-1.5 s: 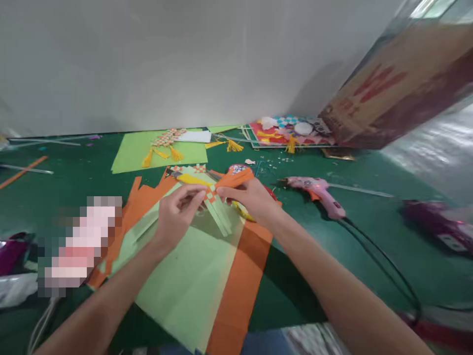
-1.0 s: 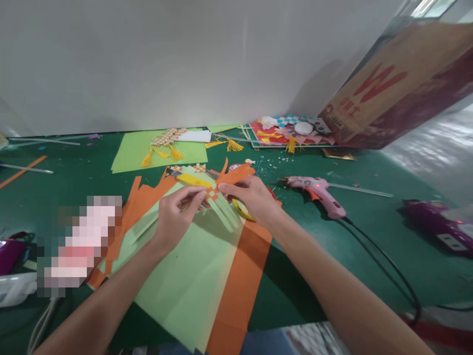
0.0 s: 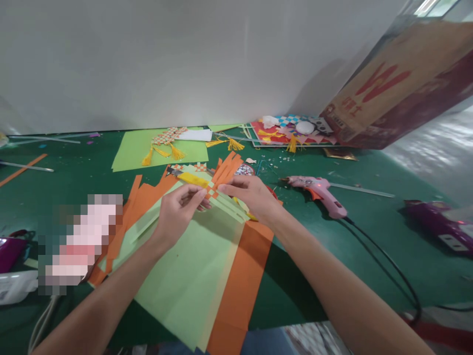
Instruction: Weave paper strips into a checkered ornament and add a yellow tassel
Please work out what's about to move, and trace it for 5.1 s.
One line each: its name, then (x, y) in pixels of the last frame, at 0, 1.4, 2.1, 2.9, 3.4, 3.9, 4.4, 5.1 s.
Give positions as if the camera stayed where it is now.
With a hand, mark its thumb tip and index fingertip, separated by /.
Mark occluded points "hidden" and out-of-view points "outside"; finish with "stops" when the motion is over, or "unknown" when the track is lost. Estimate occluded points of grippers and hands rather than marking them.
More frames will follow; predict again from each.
left hand: (208, 190)/(207, 197) (212, 194)/(207, 208) (211, 194)/(206, 207) (212, 194)/(206, 208) (213, 195)/(207, 209) (212, 194)/(207, 207) (212, 194)/(207, 207) (214, 201)/(204, 192)
right hand: (215, 187)/(229, 196) (215, 190)/(221, 198) (211, 195)/(222, 201) (214, 195)/(219, 201) (213, 196)/(223, 202) (216, 194)/(223, 204) (212, 195)/(221, 206) (213, 199)/(224, 207)

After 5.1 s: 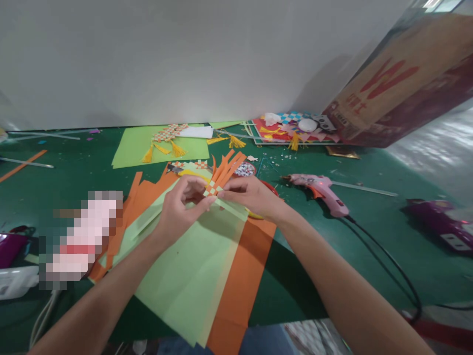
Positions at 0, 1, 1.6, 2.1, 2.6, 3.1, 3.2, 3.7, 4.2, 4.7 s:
left hand: (215, 198)/(204, 189) (214, 197)/(203, 193) (213, 198)/(205, 192) (213, 196)/(205, 192) (211, 191)/(203, 189) (210, 191)/(206, 203) (211, 190)/(206, 203) (211, 192)/(206, 204) (211, 191)/(206, 204) (203, 181)/(206, 197)
right hand: (214, 196)/(225, 204) (214, 198)/(229, 209) (214, 202)/(224, 211) (213, 198)/(237, 207) (214, 197)/(238, 206) (212, 203)/(238, 209) (212, 203)/(232, 214) (214, 198)/(235, 206) (215, 193)/(227, 202) (215, 193)/(220, 203)

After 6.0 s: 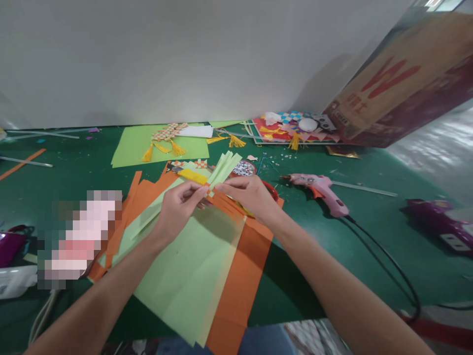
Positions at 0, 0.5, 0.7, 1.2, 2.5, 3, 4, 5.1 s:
left hand: (210, 188)/(208, 196) (208, 192)/(206, 182) (211, 198)/(214, 186) (213, 197)/(216, 187) (215, 194)/(211, 177) (213, 195)/(210, 177) (209, 190)/(207, 176) (206, 191)/(203, 207)
right hand: (215, 185)/(232, 199) (213, 186)/(224, 195) (215, 185)/(237, 194) (214, 186)/(235, 195) (215, 183)/(231, 199) (215, 185)/(233, 199) (213, 189)/(220, 201) (213, 190)/(223, 202)

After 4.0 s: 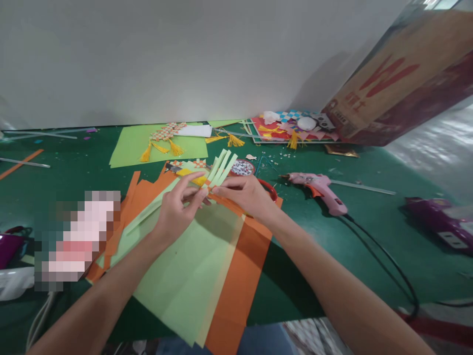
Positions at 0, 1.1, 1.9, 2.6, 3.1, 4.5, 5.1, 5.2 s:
orange and green woven paper strips: (214, 186) (213, 187) (204, 228) (211, 233) (214, 236) (215, 237) (211, 235) (212, 236)
left hand: (208, 190)/(205, 175) (205, 190)/(202, 207) (194, 188)/(185, 204) (196, 258)/(207, 248) (202, 259)/(210, 249) (207, 257)/(207, 250) (202, 253)/(207, 250) (202, 252)/(206, 251)
right hand: (212, 189)/(219, 201) (212, 190)/(221, 202) (214, 240)/(224, 243) (227, 223)/(227, 224) (230, 271)/(218, 240) (221, 247)/(215, 238) (218, 240)/(214, 241) (220, 239)/(214, 241)

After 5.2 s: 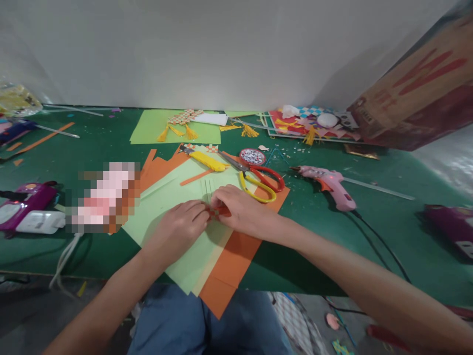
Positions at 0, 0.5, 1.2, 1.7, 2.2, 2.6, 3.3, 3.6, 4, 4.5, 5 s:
orange and green woven paper strips: (214, 207) (215, 208) (215, 208) (217, 206) (218, 207) (226, 208) (223, 206) (217, 203) (219, 203) stops
pink hot glue gun: (330, 182) (330, 182) (330, 182) (330, 182) (330, 182) (330, 182) (330, 182) (330, 182) (330, 182) (328, 176) (324, 172)
left hand: (204, 218)/(208, 220) (207, 214)/(209, 218) (208, 215)/(211, 218) (209, 215)/(212, 220) (213, 217)/(212, 220) (218, 216)/(215, 218) (216, 215)/(216, 215) (212, 212)/(211, 216) (213, 210)/(211, 216) (213, 210)/(214, 211) (216, 210)/(214, 211)
right hand: (222, 212)/(216, 212) (223, 211)/(218, 212) (220, 216)/(220, 216) (228, 213)/(226, 216) (224, 213)/(229, 220) (239, 219)/(232, 209) (236, 205)/(225, 206) (230, 205)/(216, 209) (239, 197)/(230, 200) (321, 186)/(337, 192) (314, 189)/(328, 182)

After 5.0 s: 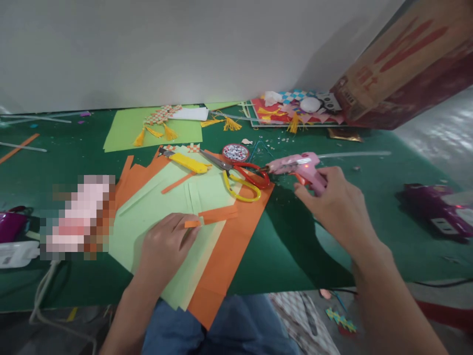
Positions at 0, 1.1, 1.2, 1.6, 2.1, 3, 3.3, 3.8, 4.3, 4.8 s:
pink hot glue gun: (305, 168) (240, 197) (240, 197) (240, 197) (240, 197) (277, 193) (293, 191) (328, 186) (326, 188) (325, 192)
right hand: (296, 186)/(309, 178) (253, 211)/(252, 207) (253, 211)/(251, 206) (255, 210)/(252, 205) (254, 212)/(252, 206) (279, 211)/(288, 202) (292, 207)/(304, 200) (319, 198)/(338, 200) (310, 197)/(333, 186) (266, 205)/(264, 194)

